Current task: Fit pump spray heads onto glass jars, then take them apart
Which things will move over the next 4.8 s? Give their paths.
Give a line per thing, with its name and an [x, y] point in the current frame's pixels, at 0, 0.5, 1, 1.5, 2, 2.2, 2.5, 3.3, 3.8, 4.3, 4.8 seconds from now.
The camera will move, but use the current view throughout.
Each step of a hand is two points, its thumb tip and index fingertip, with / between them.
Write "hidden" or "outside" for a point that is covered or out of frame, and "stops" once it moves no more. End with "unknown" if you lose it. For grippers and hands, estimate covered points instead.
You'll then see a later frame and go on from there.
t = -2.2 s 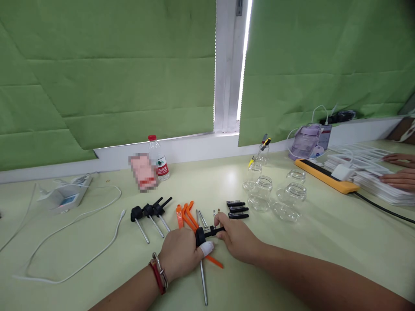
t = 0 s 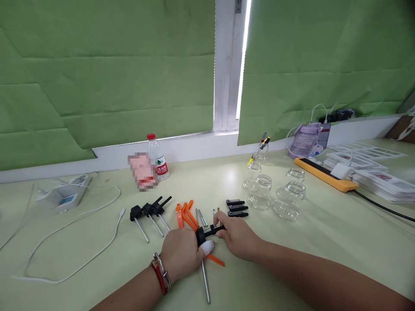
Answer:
black nozzle with spring: [217, 228] [217, 228] [218, 228] [218, 229] [218, 228] [218, 227] [218, 228] [218, 228] [220, 227] [236, 216] [240, 218]
orange trigger lever: [216, 260] [216, 260] [216, 260] [213, 261] [210, 259] [208, 257] [209, 259] [215, 260] [213, 261] [209, 264] [209, 266]
left hand: [209, 240]/[194, 249] [209, 240]/[193, 250] [210, 240]/[194, 248] [208, 241]/[191, 251] [204, 238]/[190, 248] [203, 236]/[191, 243] [205, 238]/[193, 241] [210, 238]/[195, 243] [207, 238]/[195, 243] [205, 240]/[194, 244] [206, 242]/[194, 246]
right hand: [222, 233]/[216, 226] [221, 233]/[216, 226] [222, 232]/[217, 226] [221, 232]/[216, 225] [221, 232]/[215, 226] [221, 231]/[215, 225] [221, 232]/[216, 227] [222, 233]/[218, 228] [222, 232]/[219, 228] [237, 221]/[237, 218] [245, 221]/[244, 219]

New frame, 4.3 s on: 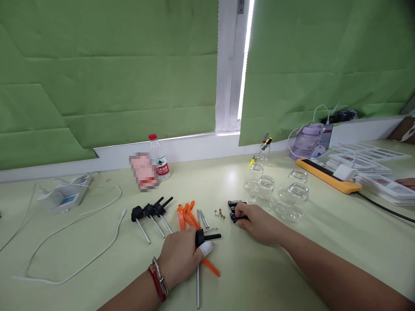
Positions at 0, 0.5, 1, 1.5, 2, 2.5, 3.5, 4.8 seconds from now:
black nozzle with spring: [239, 218] [242, 220] [243, 219] [245, 221] [245, 222] [246, 222] [248, 221] [249, 220]
right hand: [240, 222]/[239, 219] [247, 223]/[246, 220] [249, 223]/[249, 220] [251, 223]/[252, 221] [251, 223]/[252, 222] [252, 224]/[253, 222] [253, 223]/[253, 222] [256, 223]/[255, 221]

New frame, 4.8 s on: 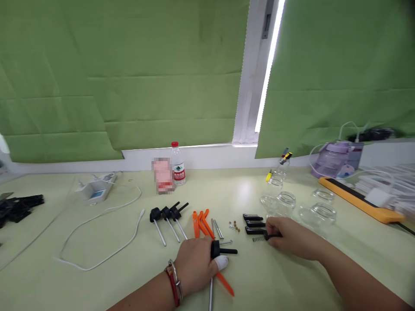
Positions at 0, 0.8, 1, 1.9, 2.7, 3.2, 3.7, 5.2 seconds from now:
black pump head with tube: [215, 249] [217, 246] [216, 246] [217, 246] [217, 247] [223, 255] [228, 256] [239, 284]
black nozzle with spring: [268, 236] [272, 230] [272, 230] [275, 229] [262, 235] [268, 235] stops
orange trigger lever: [224, 282] [224, 279] [224, 279] [225, 280] [224, 281] [223, 290] [220, 292] [222, 285]
long silver screw: [226, 242] [226, 240] [227, 240] [227, 240] [227, 241] [233, 254] hidden [226, 226]
left hand: [224, 258]/[211, 255] [222, 252]/[210, 254] [222, 252]/[209, 254] [222, 253]/[210, 255] [222, 254]/[210, 255] [227, 269]/[217, 260] [231, 269]/[224, 267] outside/[236, 297]
right hand: [275, 240]/[274, 238] [276, 238]/[277, 233] [278, 239]/[277, 233] [280, 234]/[277, 233] [266, 237]/[260, 238] [241, 256]/[239, 265] [248, 268]/[244, 279] [232, 237]/[227, 238]

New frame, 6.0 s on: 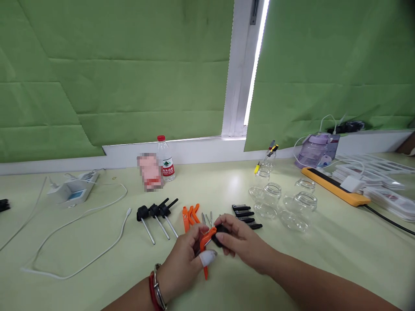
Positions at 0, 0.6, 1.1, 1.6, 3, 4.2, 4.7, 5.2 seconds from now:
black pump head with tube: [220, 235] [231, 217] [213, 258] [127, 208] [130, 216] stops
orange trigger lever: [204, 245] [185, 227] [188, 232] stops
left hand: [217, 250]/[214, 234] [185, 219]/[180, 215] [219, 276]/[229, 241] [136, 204]/[130, 207] [218, 290]/[229, 244] [186, 219]/[192, 201] [170, 213]/[178, 204] [164, 216]/[176, 210]
right hand: [218, 232]/[217, 228] [232, 211]/[230, 211] [217, 264]/[207, 237] [214, 243]/[210, 234] [223, 274]/[209, 243] [233, 229]/[223, 225] [233, 224]/[230, 231] [235, 229]/[233, 236]

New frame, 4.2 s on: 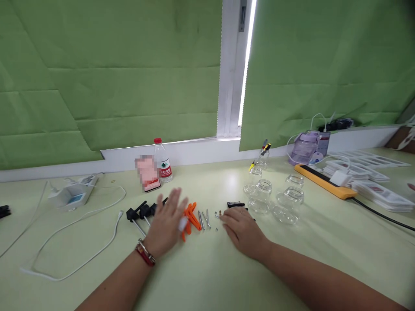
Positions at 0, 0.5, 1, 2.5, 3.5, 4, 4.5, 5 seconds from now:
black pump head with tube: hidden hidden hidden [176, 217] [195, 245] [194, 241] [195, 252] [192, 250]
left hand: [183, 216]/[188, 200] [168, 212]/[175, 204] [161, 215]/[173, 209] [179, 223]/[184, 214] [201, 234]/[201, 239] [204, 241]/[201, 243] [208, 244]/[203, 245] [204, 240]/[201, 245]
right hand: [226, 225]/[218, 221] [227, 220]/[225, 227] [229, 224]/[227, 231] [228, 229]/[225, 234] [228, 224]/[230, 225] [227, 225]/[231, 227] [227, 223]/[231, 226] [228, 227]/[230, 229]

